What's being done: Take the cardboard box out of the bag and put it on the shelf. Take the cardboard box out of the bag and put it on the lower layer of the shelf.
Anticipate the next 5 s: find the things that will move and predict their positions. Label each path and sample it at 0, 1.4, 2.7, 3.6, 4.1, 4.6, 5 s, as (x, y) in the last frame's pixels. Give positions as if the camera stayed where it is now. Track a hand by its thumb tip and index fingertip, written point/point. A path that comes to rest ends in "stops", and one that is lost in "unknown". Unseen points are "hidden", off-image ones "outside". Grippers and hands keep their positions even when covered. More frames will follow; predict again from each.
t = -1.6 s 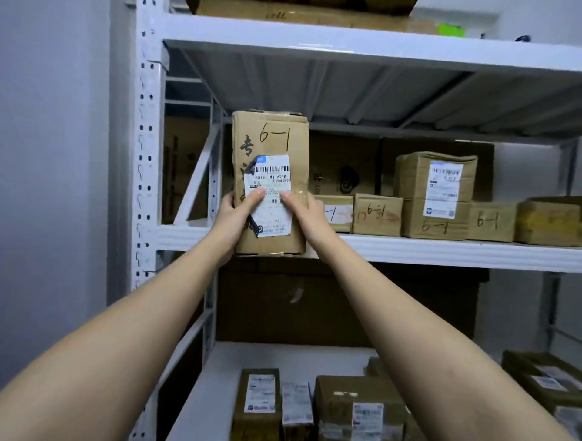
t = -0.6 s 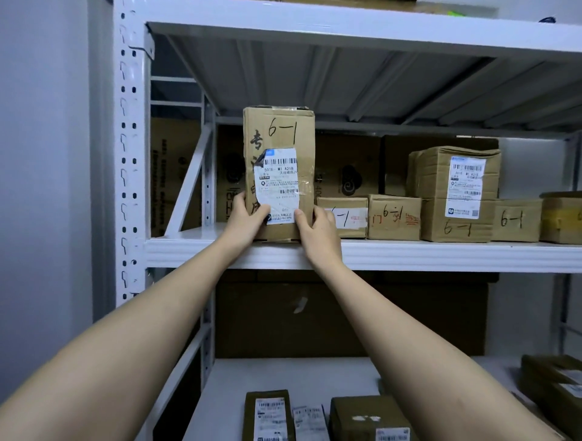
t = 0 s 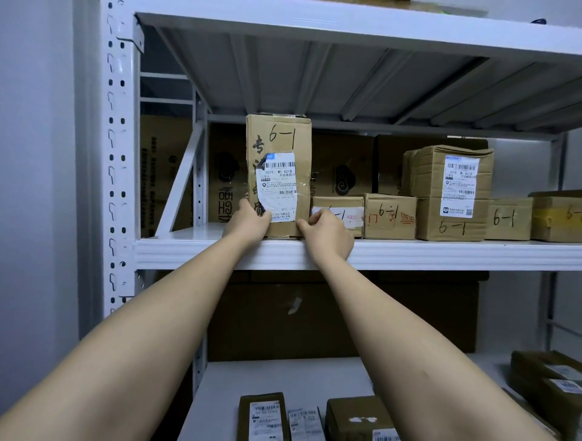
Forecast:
tall 6-1 cardboard box with black characters: (279, 176) (258, 193) hidden hidden hidden hidden hidden
left hand: (269, 209)/(248, 202) (13, 313)/(12, 305) unknown
right hand: (302, 216)/(312, 221) (61, 290)/(76, 298) unknown

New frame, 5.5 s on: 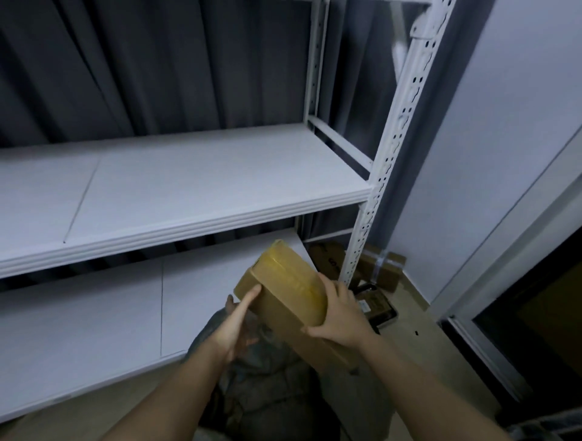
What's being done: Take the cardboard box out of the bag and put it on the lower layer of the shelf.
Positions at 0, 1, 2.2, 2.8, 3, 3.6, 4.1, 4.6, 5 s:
long cardboard box marked 6-2: (293, 305) (293, 282) (315, 278) (304, 297) (302, 263) (352, 281) outside hidden hidden
left hand: (262, 289)/(243, 287) (286, 337)/(306, 277) (281, 249)/(249, 205) (309, 283)/(289, 249) (291, 260)/(269, 242) (334, 276)/(324, 259) outside/(479, 387) unknown
right hand: (298, 328)/(317, 271) (333, 245)/(308, 281) (354, 315)/(336, 254) (360, 282)/(312, 252) (347, 251)/(363, 206) (384, 284)/(363, 279) outside unknown

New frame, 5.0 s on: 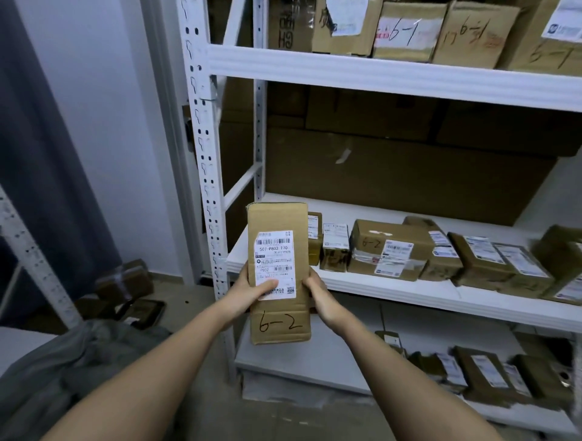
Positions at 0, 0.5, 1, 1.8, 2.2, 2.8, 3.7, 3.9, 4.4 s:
long cardboard box marked 6-2: (278, 272) (253, 232) (255, 218) (260, 207) (264, 205) (263, 205) hidden hidden hidden
gray-green woven bag: (73, 373) (73, 373) (73, 373) (73, 373) (73, 373) (73, 373) outside outside outside
left hand: (281, 280)/(266, 260) (254, 248)/(248, 224) (253, 243)/(243, 220) (255, 233)/(245, 209) (258, 232)/(249, 208) (245, 244)/(233, 230) (14, 407)/(7, 406) (25, 423)/(1, 424) (56, 438)/(57, 429)
right hand: (299, 275)/(291, 264) (262, 249)/(267, 230) (257, 248)/(278, 227) (272, 230)/(285, 215) (274, 230)/(287, 215) (274, 243)/(275, 236) (70, 378)/(77, 363) (80, 387)/(78, 377) (82, 410)/(76, 402)

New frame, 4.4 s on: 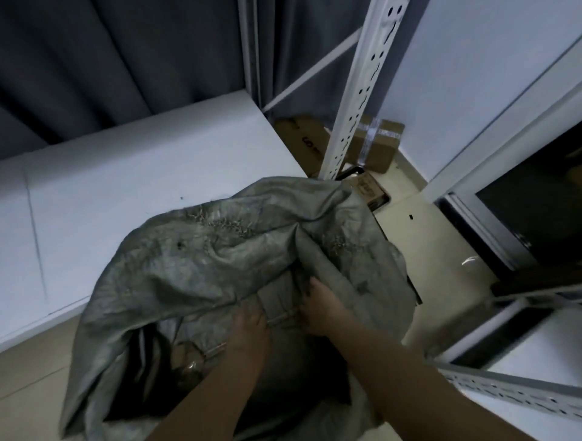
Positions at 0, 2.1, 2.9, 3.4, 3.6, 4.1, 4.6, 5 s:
cardboard box marked 6-3: hidden (364, 296) (327, 323) (332, 394) hidden (380, 234) hidden hidden
gray-green woven bag: (241, 314) (274, 310) (259, 414) stops
left hand: (266, 338)/(269, 315) (365, 339)/(346, 273) (298, 407)/(308, 283) outside/(289, 256) outside/(232, 222) unknown
right hand: (298, 318)/(294, 292) (431, 335)/(435, 320) (381, 308)/(398, 288) unknown

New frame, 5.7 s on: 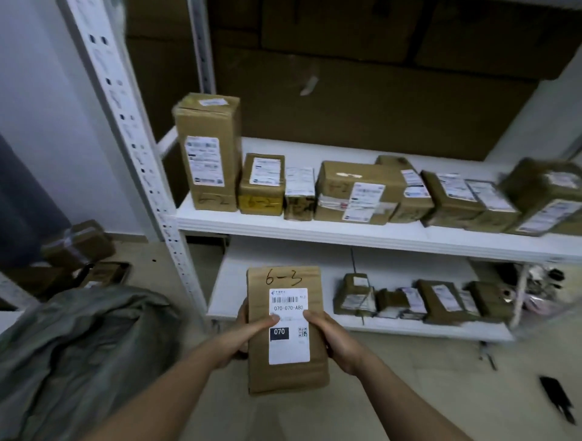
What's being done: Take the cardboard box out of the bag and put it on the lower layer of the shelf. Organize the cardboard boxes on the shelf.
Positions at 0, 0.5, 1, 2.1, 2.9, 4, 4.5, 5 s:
cardboard box marked 6-3: (286, 327) (365, 297) (356, 284) (328, 313) (331, 306) (363, 276) stops
left hand: (281, 318)/(263, 301) (335, 320)/(318, 298) (332, 316)/(319, 295) (314, 310)/(306, 293) (316, 301)/(307, 287) (334, 295)/(331, 296) (366, 244)/(362, 247) (456, 139)/(449, 147)
right hand: (302, 310)/(297, 310) (347, 314)/(347, 310) (343, 324)/(348, 306) (331, 312)/(338, 311) (337, 305)/(339, 308) (366, 290)/(364, 294) (406, 238)/(406, 248) (509, 169)/(498, 178)

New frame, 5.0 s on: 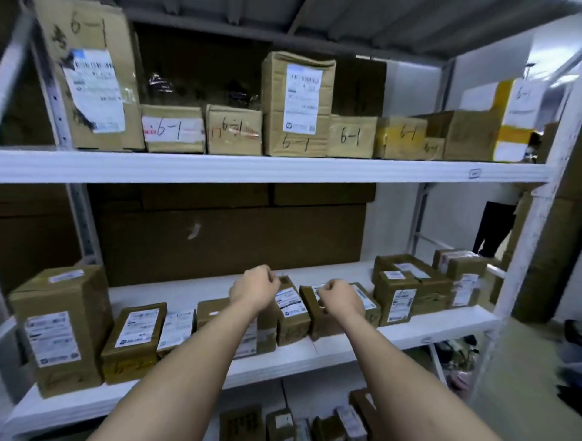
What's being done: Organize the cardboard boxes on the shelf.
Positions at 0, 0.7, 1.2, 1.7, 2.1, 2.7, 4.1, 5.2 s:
left hand: (273, 275)/(273, 280) (390, 184)/(382, 168) (401, 141)/(389, 111) (392, 134)/(374, 100) (382, 133)/(369, 105) (378, 134)/(369, 109) (265, 122)/(250, 104) (275, 122)/(255, 106)
right hand: (323, 287)/(320, 295) (419, 181)/(413, 182) (425, 144)/(441, 126) (418, 124)/(420, 112) (413, 125)/(412, 116) (409, 126)/(411, 118) (311, 119)/(327, 95) (319, 117)/(326, 98)

